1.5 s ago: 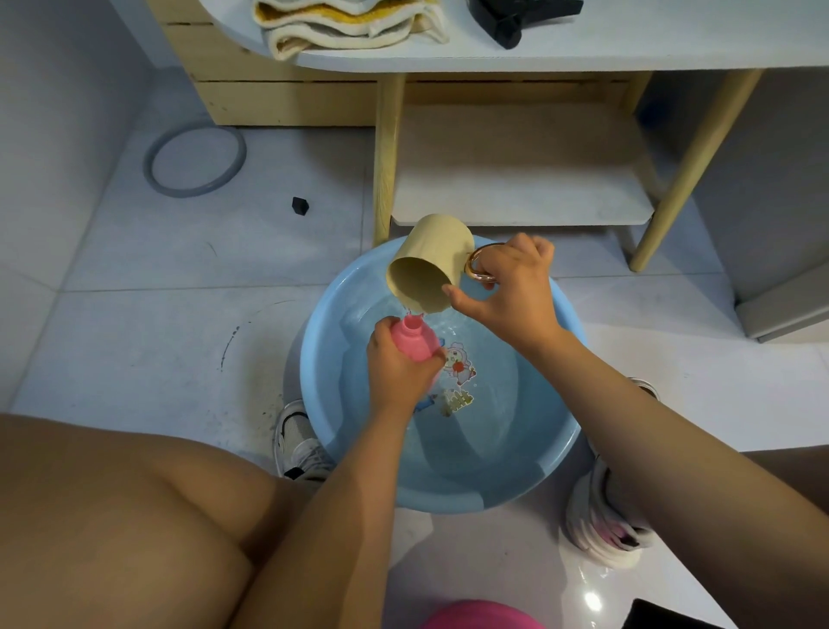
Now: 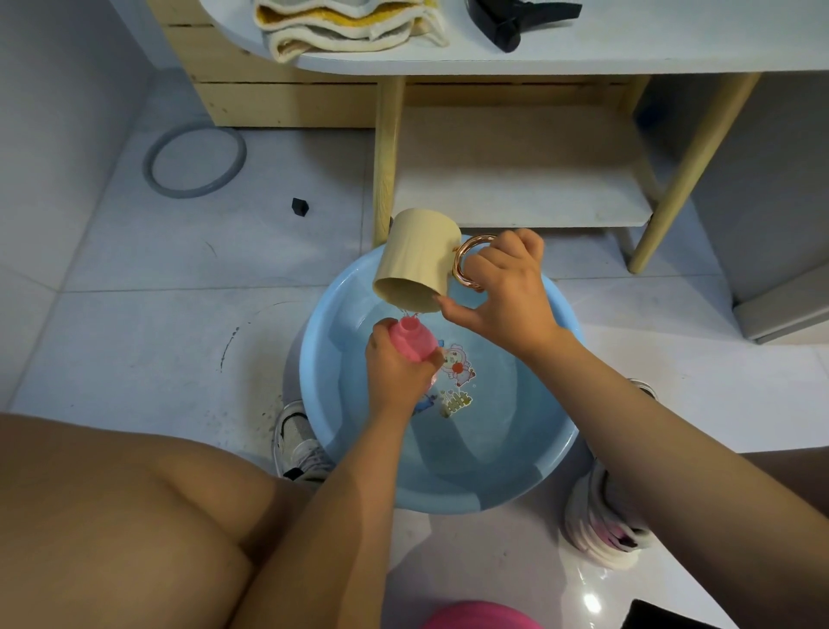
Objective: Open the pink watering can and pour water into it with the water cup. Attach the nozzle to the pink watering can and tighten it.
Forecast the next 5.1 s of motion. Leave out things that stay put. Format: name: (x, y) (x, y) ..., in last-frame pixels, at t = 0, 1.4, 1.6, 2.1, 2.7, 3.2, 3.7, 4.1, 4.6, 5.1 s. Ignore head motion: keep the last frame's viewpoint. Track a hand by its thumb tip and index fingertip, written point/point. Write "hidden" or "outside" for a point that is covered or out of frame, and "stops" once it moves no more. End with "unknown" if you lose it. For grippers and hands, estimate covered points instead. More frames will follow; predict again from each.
pink spray bottle: (413, 341) (418, 325) (424, 303) (556, 89) outside outside outside stops
beige mug with copper handle: (417, 259) (511, 280) (543, 255) hidden outside outside hidden hidden hidden hidden
black spray nozzle: (510, 18) (510, 18) (510, 18) (510, 18) (510, 18) (510, 18) outside outside outside outside
left hand: (445, 345)/(399, 317) (448, 331)/(413, 297) (453, 310)/(419, 265) (643, 33)/outside outside outside (565, 10)/outside outside outside outside
right hand: (438, 281)/(477, 280) (525, 256)/(550, 295) (556, 231)/(569, 271) outside outside outside outside outside outside outside

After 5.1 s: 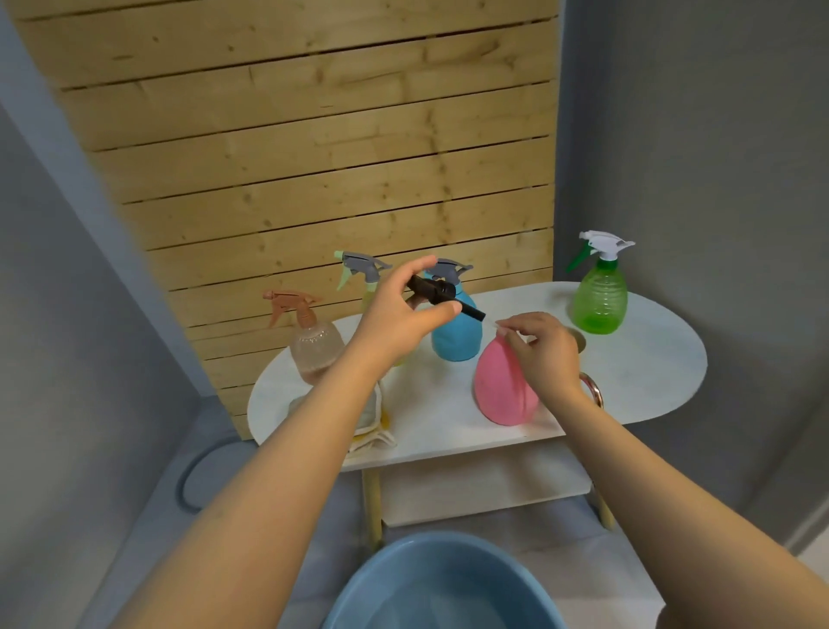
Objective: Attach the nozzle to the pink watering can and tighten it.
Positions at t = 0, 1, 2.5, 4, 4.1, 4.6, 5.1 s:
black spray nozzle: (435, 291) (511, 316) (497, 307) (499, 309) (504, 309) (517, 306) (521, 314)
left hand: (458, 305)/(443, 259) (525, 329)/(522, 288) (476, 341)/(467, 321) (512, 374)/(499, 338) stops
right hand: (502, 327)/(498, 323) (540, 327)/(516, 327) (495, 337)/(510, 327) (495, 338)/(504, 326) (490, 339)/(511, 328) (497, 335)/(516, 326) (501, 333)/(514, 327)

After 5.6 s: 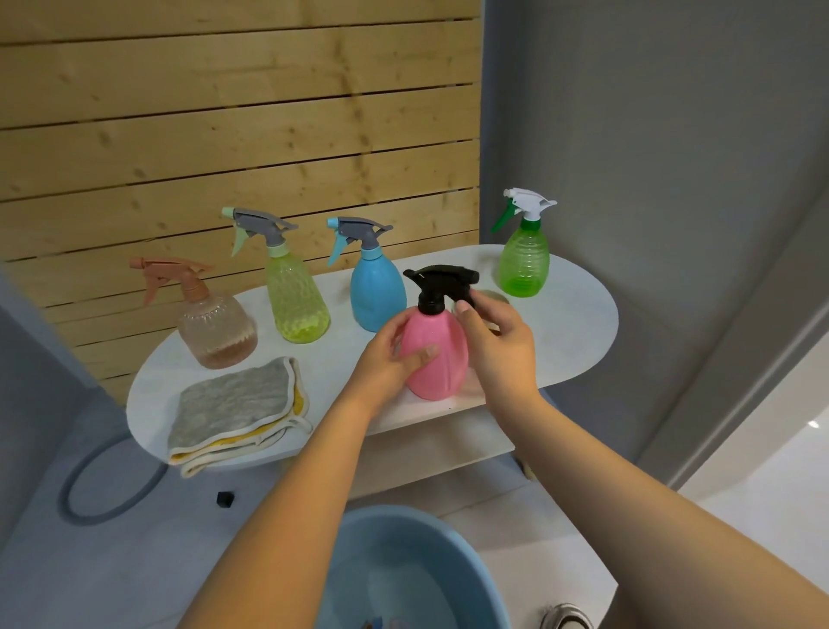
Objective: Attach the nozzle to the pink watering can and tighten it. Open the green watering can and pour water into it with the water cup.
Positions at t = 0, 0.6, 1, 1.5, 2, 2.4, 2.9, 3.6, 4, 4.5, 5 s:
pink spray bottle: (435, 355) (439, 360) (436, 354) (439, 354) (438, 355) (444, 349) (437, 347) (442, 292) (458, 274) (461, 271) (471, 260)
black spray nozzle: (443, 283) (421, 293) (432, 279) (446, 288) (445, 289) (448, 290) (422, 287) (430, 225) (443, 217) stops
green ribbed spray bottle: (523, 261) (523, 261) (523, 261) (523, 261) (523, 261) (523, 261) (523, 261) (523, 261) (523, 261) (523, 261) (537, 231)
white and green spray nozzle: (528, 204) (528, 204) (528, 204) (528, 204) (528, 204) (528, 204) (528, 204) (528, 204) (528, 204) (528, 204) (536, 172)
left hand: (437, 345)/(420, 309) (436, 344)/(423, 311) (438, 347)/(419, 309) (442, 347)/(425, 308) (447, 343)/(422, 307) (471, 364)/(417, 306) (444, 364)/(420, 319) (450, 296)/(419, 259) (461, 281)/(437, 250) (461, 263)/(435, 254) (477, 256)/(461, 245)
right hand: (462, 302)/(464, 284) (431, 287)/(440, 257) (422, 258)/(414, 222) (423, 282)/(432, 243) (419, 271)/(443, 253) (419, 267)/(424, 269) (423, 278)/(414, 269) (432, 220)/(430, 217) (446, 208)/(441, 205) (515, 212)/(514, 174) (549, 171)/(530, 160)

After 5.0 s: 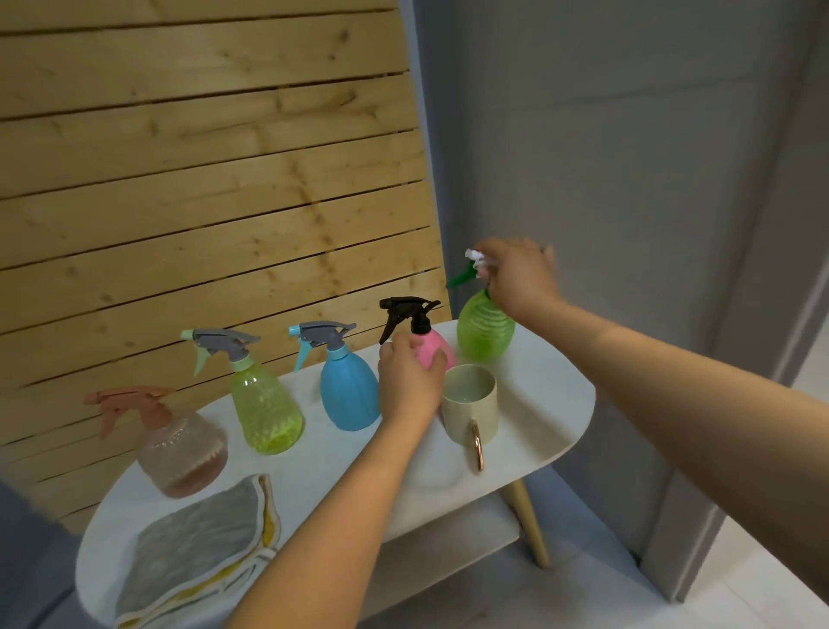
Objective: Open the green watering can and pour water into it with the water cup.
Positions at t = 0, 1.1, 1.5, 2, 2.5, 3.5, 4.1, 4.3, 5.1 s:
beige mug with copper handle: (469, 403) (469, 403) (469, 403) (469, 403) (469, 403) (469, 403) (469, 403) (469, 403) (469, 429)
green ribbed spray bottle: (486, 327) outside outside outside outside outside (290, 614) (305, 601) (340, 585)
white and green spray nozzle: (481, 265) (329, 550) (359, 624) (350, 613) (334, 602) (415, 478) (384, 485) stops
left hand: (438, 348)/(422, 338) outside outside/(267, 611) outside/(263, 614) outside outside/(219, 628) outside/(255, 601) outside/(276, 592) outside/(320, 554)
right hand: (493, 261)/(475, 252) (337, 567)/(314, 553) (344, 615)/(363, 600) (339, 592)/(372, 590) (352, 603)/(330, 579) (425, 479)/(415, 457) (388, 503)/(395, 470) (409, 481)/(410, 453) (489, 413)/(481, 447)

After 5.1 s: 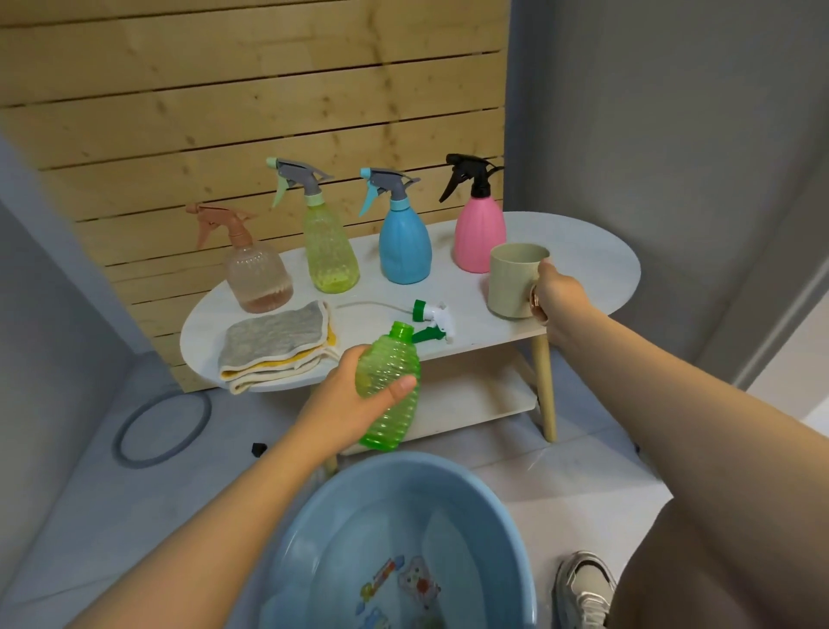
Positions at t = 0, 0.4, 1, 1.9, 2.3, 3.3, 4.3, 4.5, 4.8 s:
beige mug with copper handle: (517, 280) (483, 316) (422, 508) (421, 567) (399, 529) (383, 480) (378, 475) (376, 477) (372, 480)
green ribbed spray bottle: (387, 389) (377, 420) (358, 556) (365, 597) (370, 584) (381, 554) stops
left hand: (415, 379)/(381, 343) (420, 421)/(375, 376) (377, 510)/(343, 515) (388, 574)/(349, 573) (402, 578)/(361, 564) (416, 551)/(371, 528) stops
right hand: (542, 261)/(528, 289) (513, 280)/(530, 315) (435, 486)/(467, 507) (437, 560)/(457, 582) (419, 521)/(445, 536) (400, 490)/(434, 503) (401, 491)/(432, 492) stops

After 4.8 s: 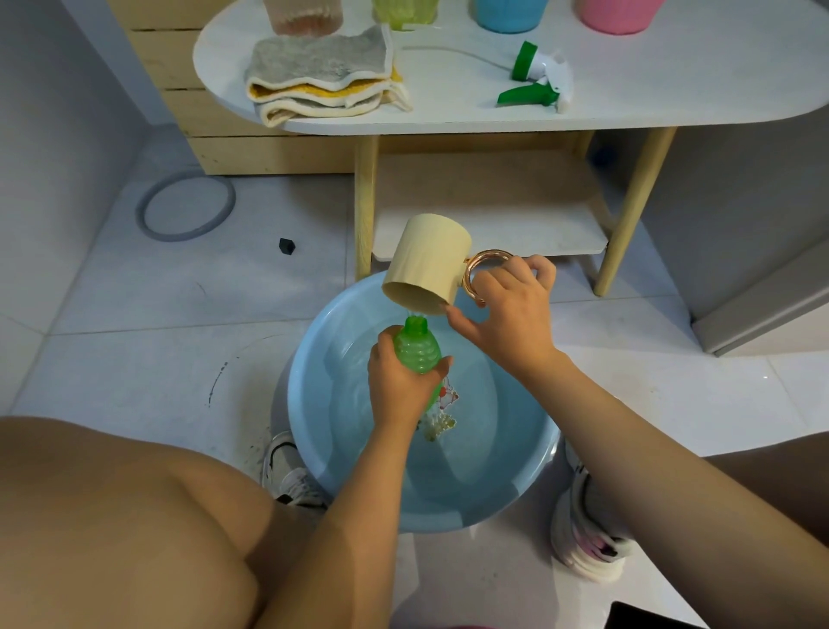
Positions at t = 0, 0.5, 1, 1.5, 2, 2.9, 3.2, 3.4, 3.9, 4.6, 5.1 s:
beige mug with copper handle: (427, 263) (452, 278) (464, 367) (439, 374) (430, 309) (432, 299) (430, 297) (430, 294) (430, 291) (417, 295) (425, 290)
green ribbed spray bottle: (417, 351) (411, 360) (383, 377) (382, 378) (408, 371) stops
left hand: (453, 355)/(408, 329) (447, 355)/(401, 335) (415, 369)/(370, 357) (412, 373)/(373, 360) (437, 373)/(402, 351) (447, 372)/(410, 350) (444, 373)/(408, 351) stops
right hand: (450, 293)/(485, 295) (460, 302)/(493, 312) (476, 387)/(480, 388) (455, 366)/(476, 387) (453, 311)/(491, 329) (446, 307)/(481, 323) (444, 308)/(480, 321) (444, 307)/(479, 319) (445, 306)/(478, 312) (437, 314)/(470, 312) (444, 311)/(476, 317)

